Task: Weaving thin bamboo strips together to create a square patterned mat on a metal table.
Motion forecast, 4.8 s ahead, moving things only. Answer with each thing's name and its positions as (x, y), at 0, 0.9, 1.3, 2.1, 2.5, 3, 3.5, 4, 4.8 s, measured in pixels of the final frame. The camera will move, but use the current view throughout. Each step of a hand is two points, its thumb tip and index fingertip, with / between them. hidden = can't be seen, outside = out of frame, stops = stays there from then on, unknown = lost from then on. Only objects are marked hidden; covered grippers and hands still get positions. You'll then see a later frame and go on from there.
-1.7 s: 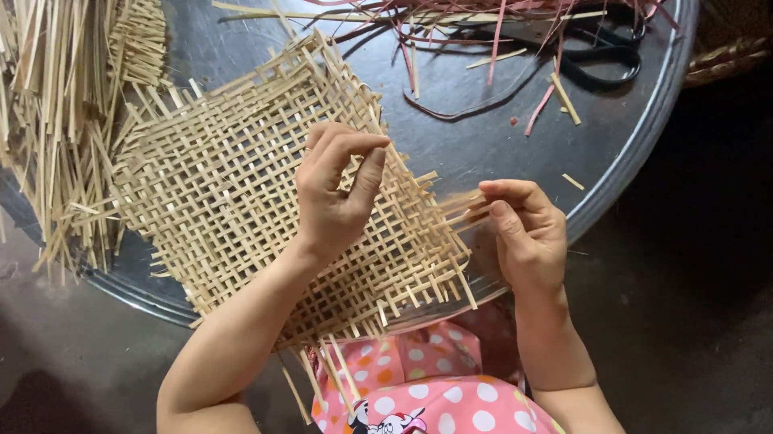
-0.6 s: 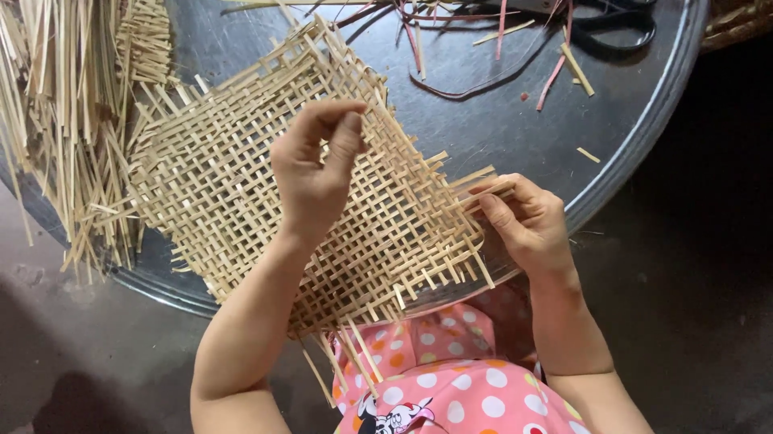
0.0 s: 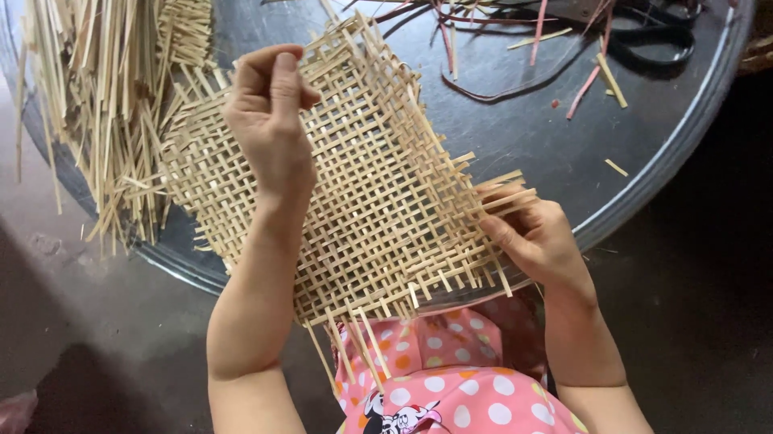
woven bamboo mat: (332, 178) (412, 110) (474, 68) (458, 107) (483, 102) (478, 110) (448, 105) (478, 100) (462, 112)
left hand: (294, 61)/(303, 59) (289, 89)/(298, 78) (324, 226)/(319, 181) (373, 255)/(367, 231) (371, 261)/(371, 246) (375, 267)/(366, 247) (348, 264)/(364, 257) (366, 270)/(368, 258) (347, 266)/(352, 257)
right hand: (484, 219)/(476, 203) (542, 174)/(542, 166) (592, 168)/(608, 154) (595, 187)/(603, 161) (605, 179)/(598, 195) (605, 186)/(613, 221) (582, 192)/(612, 174) (615, 180)/(646, 155) (590, 185)/(604, 202)

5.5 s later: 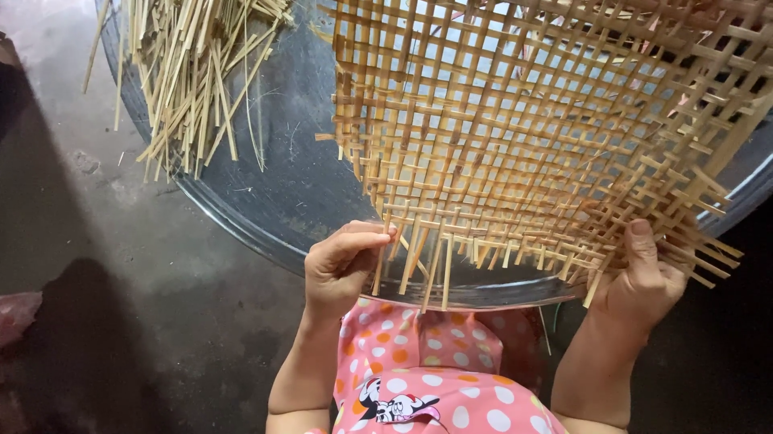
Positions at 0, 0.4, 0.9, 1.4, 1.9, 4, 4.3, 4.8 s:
woven bamboo mat: (531, 115) (530, 111) (527, 108) (525, 107) (529, 105) (497, 170) (468, 183) (500, 203)
left hand: (379, 247)/(386, 242) (380, 246)/(386, 232) (380, 251)/(375, 217) (380, 249)/(377, 216) (380, 246)/(377, 214) (492, 33)/(493, 46) (466, 341)/(497, 269) (469, 328)/(486, 307)
right hand: (638, 225)/(684, 209) (634, 218)/(670, 206) (634, 220)/(646, 221) (632, 219)/(630, 250) (633, 217)/(634, 270) (577, 362)/(594, 281) (579, 419)/(556, 345) (478, 157)/(474, 111)

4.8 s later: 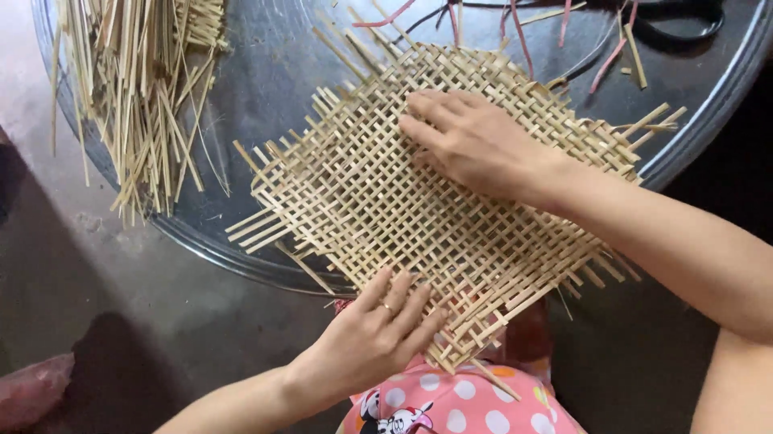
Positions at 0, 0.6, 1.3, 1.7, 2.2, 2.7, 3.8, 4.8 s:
woven bamboo mat: (441, 205) (441, 209) (391, 228) (396, 231) (398, 221) stops
left hand: (427, 335)/(442, 311) (335, 163)/(349, 114) (375, 361)/(402, 310) (255, 70)/(256, 59) (236, 32)/(246, 17) (257, 49)/(264, 38) (248, 100)/(248, 85) (255, 96)/(259, 96)
right hand: (416, 162)/(402, 118) (408, 138)/(396, 89) (395, 138)/(409, 124) (390, 139)/(398, 125) (387, 85)/(400, 91) (398, 79)/(388, 76) (393, 91)/(386, 86) (391, 93)/(386, 87)

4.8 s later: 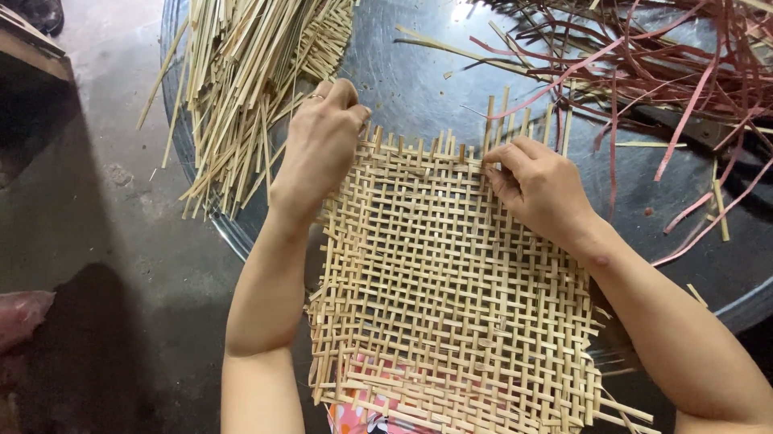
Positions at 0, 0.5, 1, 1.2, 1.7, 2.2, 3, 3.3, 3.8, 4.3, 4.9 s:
left hand: (363, 129)/(365, 128) (374, 133)/(375, 134) (371, 130)/(370, 131) (369, 132)/(369, 128) (378, 135)/(383, 133) (379, 136)/(386, 137) (419, 199)/(411, 149) (422, 203)/(414, 149) (424, 204)/(412, 156) (442, 216)/(437, 159) (447, 217)/(447, 163)
right hand: (489, 170)/(487, 163) (490, 171)/(486, 163) (487, 173)/(486, 164) (487, 173)/(487, 163) (487, 175)/(485, 162) (493, 166)/(485, 159) (463, 211)/(470, 157) (463, 212)/(468, 153) (459, 213)/(474, 163) stops

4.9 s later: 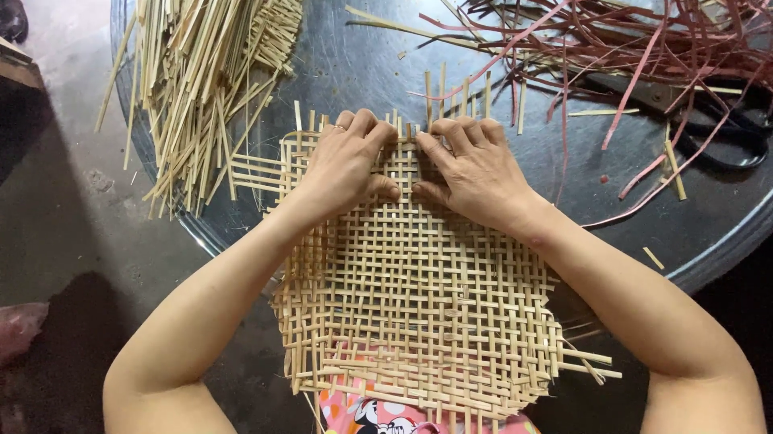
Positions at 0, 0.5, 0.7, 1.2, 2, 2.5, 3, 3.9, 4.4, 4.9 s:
woven bamboo mat: (414, 270) (410, 266) (411, 264) (415, 266) (414, 265) (414, 261) (424, 258) (426, 259) (411, 266) (411, 266)
left hand: (403, 194)/(396, 142) (403, 195)/(392, 140) (405, 169)/(396, 140) (431, 141)/(435, 129) (429, 141)/(438, 121) (434, 119)/(435, 109) (238, 62)/(241, 52) (204, 108)/(196, 102) (183, 126)/(190, 132) (220, 128)/(218, 138)
right hand: (414, 188)/(420, 138) (480, 99)/(471, 64) (489, 90)/(481, 75) (569, 57)/(552, 37) (460, 110)/(450, 70) (460, 118)/(450, 74) (465, 118)/(454, 78) (469, 115)/(454, 72) unknown

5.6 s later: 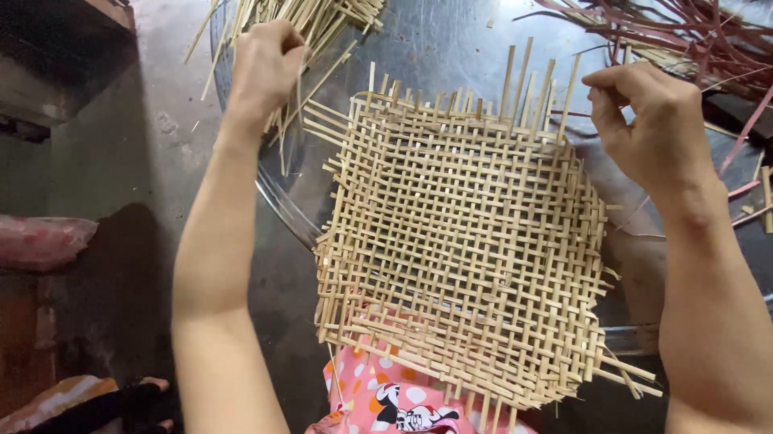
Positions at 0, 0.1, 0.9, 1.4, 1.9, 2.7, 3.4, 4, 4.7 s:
single thin bamboo strip: hidden hidden (234, 117) (294, 81) (530, 109) (558, 98) (579, 124) stops
left hand: (305, 52)/(307, 56) (300, 43)/(298, 48) (223, 107)/(234, 116) (282, 121)/(289, 107) (516, 144)/(523, 135) (524, 110)/(535, 113) (502, 95)/(510, 74) (499, 101)/(503, 93) (496, 101)/(501, 94)
right hand: (598, 92)/(589, 79) (596, 93)/(586, 80) (581, 99)/(575, 89) (586, 102)/(581, 84) (566, 114)/(560, 85) (575, 90)/(625, 56) (537, 112)/(538, 111) (539, 112)/(540, 119) (539, 120)/(520, 110)

